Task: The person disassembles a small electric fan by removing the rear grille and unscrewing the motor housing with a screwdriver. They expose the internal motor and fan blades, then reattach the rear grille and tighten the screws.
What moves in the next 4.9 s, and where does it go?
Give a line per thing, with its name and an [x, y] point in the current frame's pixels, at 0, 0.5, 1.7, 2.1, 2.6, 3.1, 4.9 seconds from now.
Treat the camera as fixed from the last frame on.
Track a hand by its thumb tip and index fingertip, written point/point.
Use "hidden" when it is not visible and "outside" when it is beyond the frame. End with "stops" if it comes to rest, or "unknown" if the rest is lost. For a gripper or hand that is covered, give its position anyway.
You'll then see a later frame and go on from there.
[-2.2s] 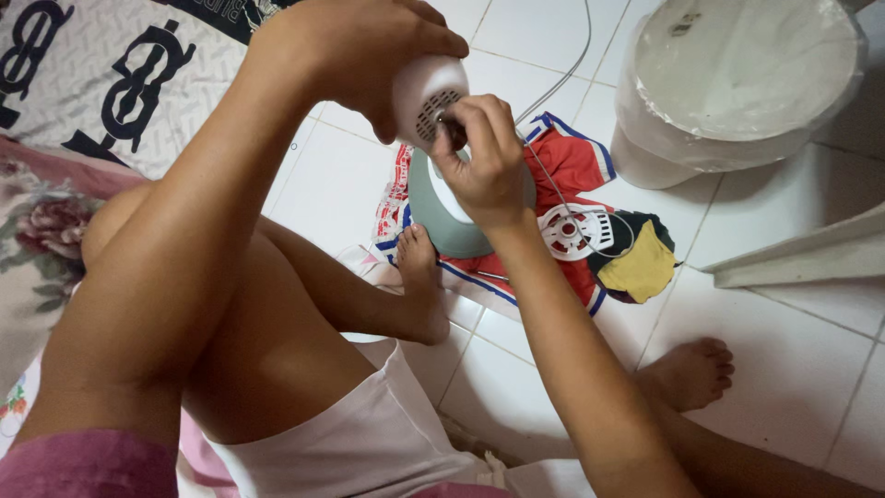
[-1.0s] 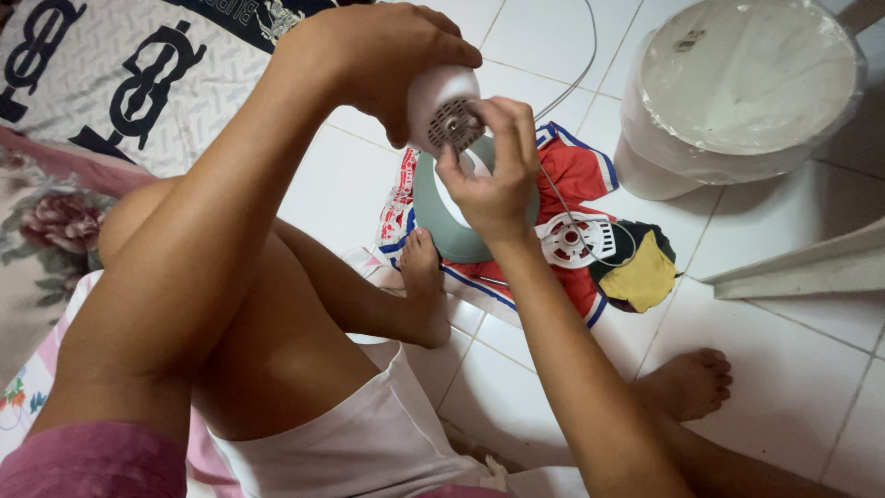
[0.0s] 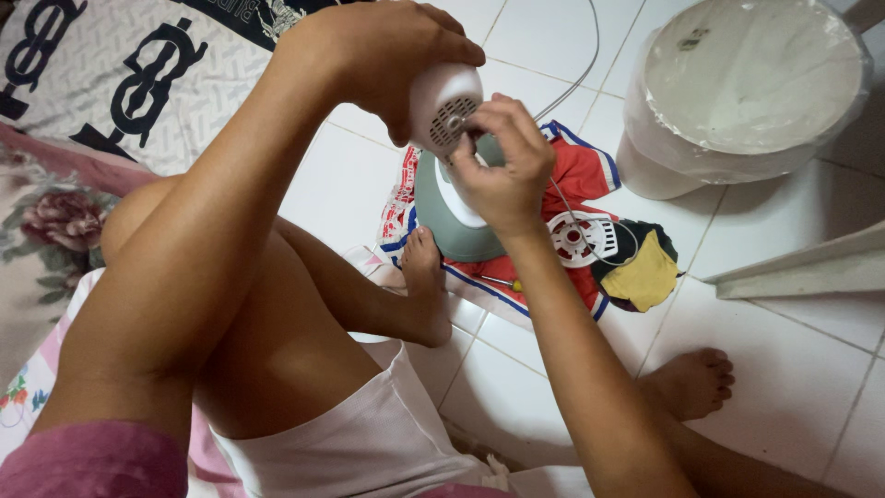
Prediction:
white desk fan with grey-green base: [454, 158] [466, 152] [462, 121] [454, 122] [456, 121] [454, 117] [450, 96]
left hand: [385, 138]/[472, 59] [385, 136]/[463, 42] [445, 84]/outside [437, 79]/outside [436, 81]/outside [435, 89]/outside [404, 20]/outside
right hand: [466, 133]/[471, 120] [493, 162]/[485, 141] [432, 92]/[446, 92] [430, 97]/[445, 97] [429, 99]/[440, 92] [427, 98]/[437, 81] [431, 80]/[444, 80]

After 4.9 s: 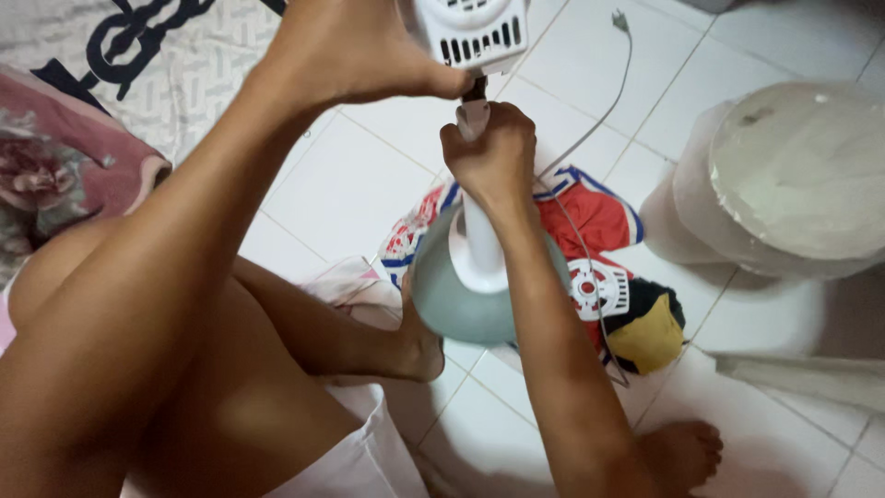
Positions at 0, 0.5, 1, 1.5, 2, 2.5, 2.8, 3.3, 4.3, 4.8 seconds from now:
white desk fan with grey-green base: [477, 152] [500, 125] [518, 141] [678, 124] [680, 113] [678, 116] [659, 137] [647, 98] [625, 82] [623, 91]
left hand: [452, 72]/[421, 12] [491, 33]/outside outside unknown
right hand: [455, 125]/[468, 126] [461, 139]/[481, 140] [476, 149]/[497, 143] [623, 182]/[680, 168] [635, 177]/[695, 153] [632, 187]/[669, 159] [624, 193]/[666, 175] [610, 176]/[634, 151] [588, 154]/[575, 100] [555, 160]/[568, 117]

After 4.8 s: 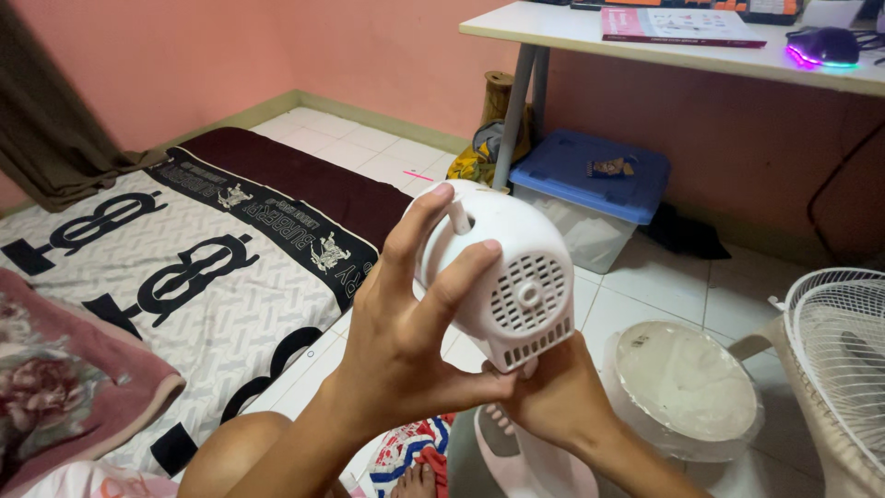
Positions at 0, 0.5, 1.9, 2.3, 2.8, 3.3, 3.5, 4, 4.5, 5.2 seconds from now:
white desk fan with grey-green base: [514, 339] [509, 337] [449, 383] [459, 382] [462, 416] [446, 405] stops
left hand: [529, 371]/[495, 241] [527, 407]/[538, 286] [432, 410]/[473, 375] [446, 393]/[462, 359] [465, 412]/[455, 331] outside/[501, 497] [488, 492]/[491, 482] [446, 453]/[450, 456] [424, 422]/[434, 416] [471, 458]/[483, 446]
right hand: [486, 375]/[490, 351] [480, 359]/[492, 294] [427, 385]/[439, 356] [489, 405]/[498, 394] outside/[517, 474] [507, 484]/[508, 429] [492, 477]/[496, 423] outside outside outside

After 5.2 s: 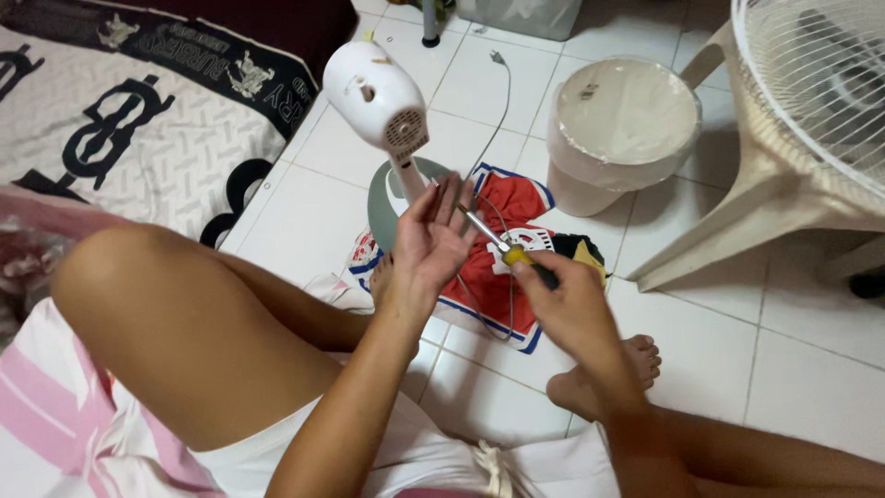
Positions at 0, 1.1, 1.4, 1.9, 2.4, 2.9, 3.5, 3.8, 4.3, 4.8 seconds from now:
yellow and black screwdriver: [513, 253] [454, 208] [445, 198] [440, 191] [441, 179] [445, 181] [449, 185] [452, 183] [447, 188] [443, 183]
small metal screw: [458, 205] [412, 147] [400, 133] [397, 133] [395, 122] [399, 127] [406, 132] [408, 132] [408, 135] [401, 130]
left hand: [430, 190]/[442, 180] [410, 154]/[423, 151] [399, 143]/[416, 142] [392, 138]/[408, 134] [391, 130]/[408, 123] [336, 107]/[352, 125] [357, 97]/[369, 98] [359, 96]/[371, 102] [358, 99]/[371, 107] [352, 93]/[365, 105]
right hand: [520, 266]/[522, 258] [462, 218]/[456, 233] [450, 206]/[450, 219] [444, 198]/[445, 211] [445, 189]/[446, 203] [448, 193]/[450, 197] [456, 212]/[480, 192] [461, 206]/[479, 194] [465, 191]/[454, 199] [450, 206]/[467, 193]

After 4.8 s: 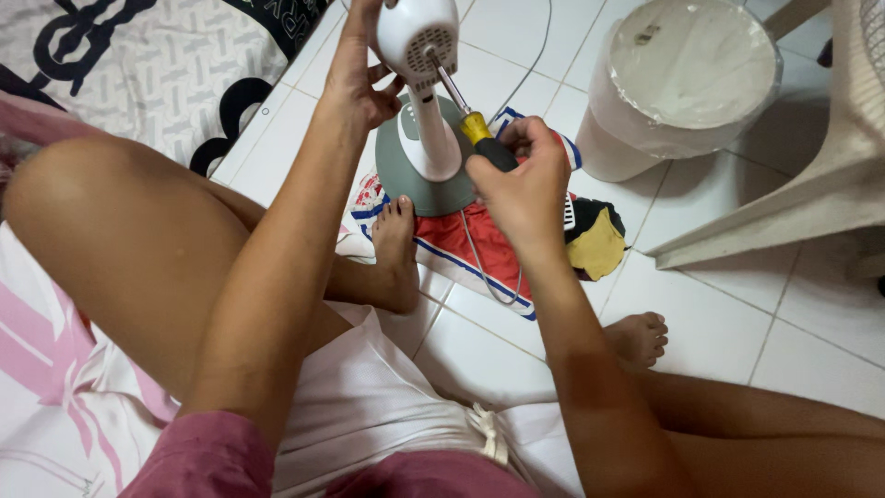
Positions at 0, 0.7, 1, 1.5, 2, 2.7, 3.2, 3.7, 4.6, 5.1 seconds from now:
white desk fan with grey-green base: [425, 97] [425, 94] [419, 81] [419, 81] [419, 81] [419, 81] [419, 81] [433, 81] stops
yellow and black screwdriver: [473, 126] [482, 129] [486, 125] [479, 131] [489, 123] [490, 120] [479, 111] [490, 100] [476, 117] [471, 134]
small metal screw: [430, 53] [439, 56] [439, 53] [432, 50] [437, 53] [436, 48] [437, 45] [449, 34] [439, 50] [436, 45]
left hand: [370, 0]/[381, 22] [371, 12]/[383, 30] [445, 99]/[473, 108] [480, 92]/[490, 105] [464, 81]/[483, 82] [454, 72]/[477, 69] [435, 96]/[437, 109] [452, 85]/outside [425, 91]/outside [425, 89]/outside
right hand: [477, 155]/[499, 141] [510, 135]/[491, 155] [511, 130]/[493, 144] [504, 160]/[505, 153] [547, 138]/[507, 161] [536, 130]/[510, 167] [483, 145]/[509, 130] [494, 139]/[517, 128] [495, 123]/[488, 153] [497, 137]/[473, 159]

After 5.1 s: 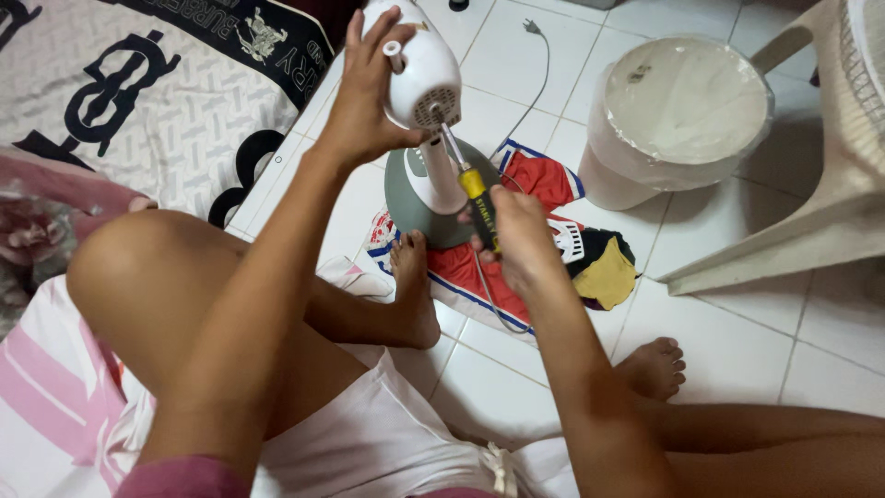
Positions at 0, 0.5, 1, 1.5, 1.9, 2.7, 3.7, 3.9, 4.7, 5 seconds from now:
yellow and black screwdriver: [472, 181] [467, 174] [463, 171] [475, 166] [480, 170] [481, 152] [479, 175] [486, 174] [490, 164] [490, 158]
left hand: [425, 139]/[416, 33] [416, 134]/[409, 28] [403, 125]/[397, 21] [414, 115]/[418, 25] [401, 121]/[458, 50] [384, 119]/[447, 83] [388, 114]/[455, 82] [422, 115]/[458, 56] [464, 101]/[470, 101] [454, 112]/[476, 102]
right hand: [496, 183]/[475, 205] [462, 185]/[462, 207] [461, 183]/[474, 209] [474, 174]/[485, 177] [478, 179]/[491, 183] [483, 160]/[496, 163] [492, 166]/[470, 184] [496, 161]/[476, 180] [479, 196]/[505, 167] [507, 174]/[499, 177]

